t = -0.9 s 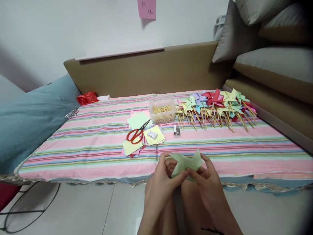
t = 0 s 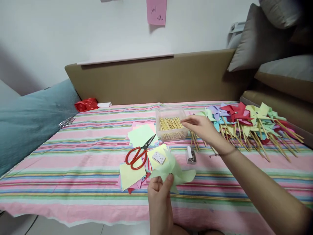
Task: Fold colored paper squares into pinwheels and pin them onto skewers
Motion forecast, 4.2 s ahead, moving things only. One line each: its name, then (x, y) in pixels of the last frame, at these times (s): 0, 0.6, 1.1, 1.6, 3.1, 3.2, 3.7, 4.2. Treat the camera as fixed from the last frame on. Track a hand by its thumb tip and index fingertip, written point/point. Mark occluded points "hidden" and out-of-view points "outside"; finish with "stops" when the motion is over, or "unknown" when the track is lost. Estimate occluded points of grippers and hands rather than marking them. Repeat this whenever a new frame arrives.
light green paper pinwheel: (171, 172) (181, 174) (174, 171) (188, 137) (200, 153) stops
wooden skewer: hidden hidden (179, 101) hidden (203, 152) stops
left hand: (172, 173)/(164, 165) (173, 170)/(171, 169) (172, 163)/(169, 165) (186, 132)/(182, 131) (192, 142)/(190, 147) (193, 144)/(190, 148) stops
right hand: (182, 124)/(180, 124) (162, 128)/(164, 126) (178, 106)/(173, 105) (202, 135)/(197, 141) (208, 154)/(204, 154) stops

